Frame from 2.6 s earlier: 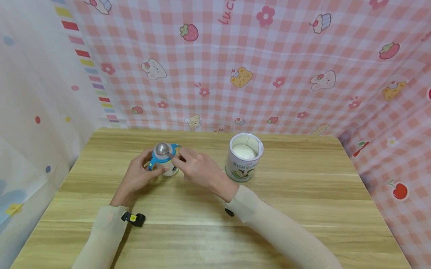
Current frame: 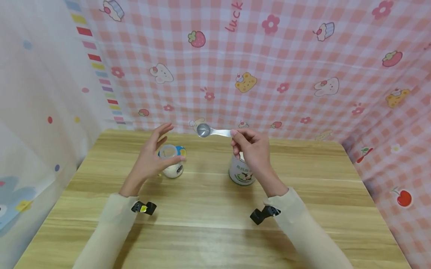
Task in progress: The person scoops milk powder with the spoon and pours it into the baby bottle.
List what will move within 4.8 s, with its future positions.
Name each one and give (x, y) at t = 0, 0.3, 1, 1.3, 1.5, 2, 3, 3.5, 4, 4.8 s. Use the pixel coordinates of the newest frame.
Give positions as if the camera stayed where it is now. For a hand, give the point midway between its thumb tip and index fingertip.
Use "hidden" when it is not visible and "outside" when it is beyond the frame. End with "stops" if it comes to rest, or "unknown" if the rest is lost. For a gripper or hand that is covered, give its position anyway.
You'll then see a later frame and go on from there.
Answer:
metal measuring spoon: (215, 132) (227, 131) (251, 137) (256, 142) (256, 144) (256, 146) (258, 149) (257, 154) (254, 157) (253, 155)
left hand: (179, 140) (185, 140) (204, 142) (212, 144) (218, 146) (231, 150) (242, 153) stops
right hand: (229, 134) (241, 133) (262, 137) (266, 142) (265, 143) (263, 144) (259, 147) stops

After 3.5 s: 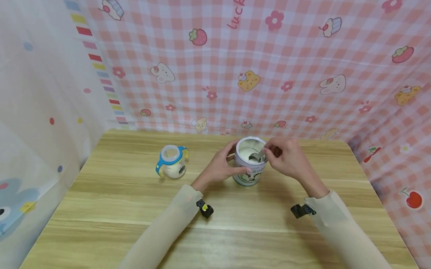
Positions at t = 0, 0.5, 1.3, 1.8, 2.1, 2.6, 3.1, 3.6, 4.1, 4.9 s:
metal measuring spoon: (260, 155) (257, 158) (256, 155) (255, 153) (257, 151) (258, 149) (258, 145) (253, 141) (241, 139) (219, 136)
left hand: (245, 153) (245, 153) (245, 153) (245, 154) (245, 154) (245, 154) (243, 153) (236, 145) (220, 139) (190, 138)
right hand: (261, 151) (258, 152) (261, 149) (264, 146) (266, 145) (268, 147) (269, 144) (266, 141) (255, 138) (234, 134)

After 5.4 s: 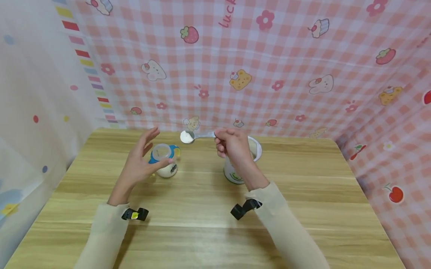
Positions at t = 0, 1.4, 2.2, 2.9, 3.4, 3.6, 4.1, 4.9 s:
metal measuring spoon: (199, 135) (171, 147) (169, 150) (169, 151) (168, 155) (168, 154) (170, 152) (171, 150)
left hand: (167, 143) (165, 156) (165, 157) (165, 157) (165, 157) (165, 157) (165, 157) (163, 154)
right hand: (214, 133) (184, 143) (178, 149) (176, 156) (179, 160) (180, 160) (179, 155) (182, 150)

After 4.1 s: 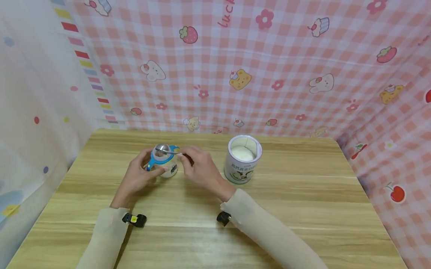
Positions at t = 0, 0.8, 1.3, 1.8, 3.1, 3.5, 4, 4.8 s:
metal measuring spoon: (170, 152) (171, 150) (175, 144) (189, 138) (237, 133) (246, 137) (249, 143) (249, 147)
left hand: (165, 157) (163, 154) (161, 148) (164, 143) (198, 140) (209, 142) (220, 148) (236, 155)
right hand: (179, 155) (181, 150) (187, 145) (201, 139) (248, 134) (257, 136) (259, 142) (252, 146)

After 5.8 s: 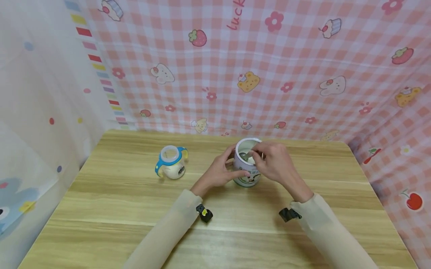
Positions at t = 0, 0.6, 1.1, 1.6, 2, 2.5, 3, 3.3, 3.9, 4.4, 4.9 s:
metal measuring spoon: (248, 155) (249, 157) (250, 157) (252, 156) (255, 154) (257, 153) (258, 150) (259, 149) (256, 146) (246, 142) (234, 138)
left hand: (244, 156) (244, 157) (244, 157) (244, 157) (244, 157) (244, 157) (244, 157) (243, 156) (236, 150) (221, 144) (204, 139)
right hand: (249, 153) (248, 154) (251, 152) (255, 150) (260, 148) (266, 148) (269, 147) (270, 148) (268, 145) (261, 142) (249, 137)

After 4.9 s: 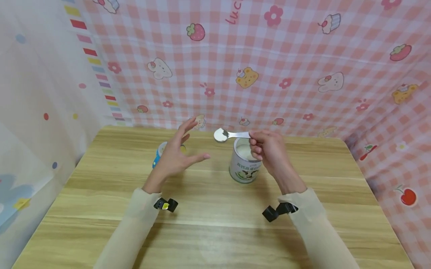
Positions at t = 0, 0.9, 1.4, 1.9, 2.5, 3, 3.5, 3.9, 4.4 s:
metal measuring spoon: (232, 134) (209, 136) (194, 139) (184, 142) (177, 144) (177, 146) (175, 148) stops
left hand: (203, 136) (175, 140) (169, 145) (169, 150) (171, 154) stops
right hand: (247, 134) (224, 135) (210, 137) (199, 140) (192, 142) (188, 144) (184, 146) (181, 150) (183, 154)

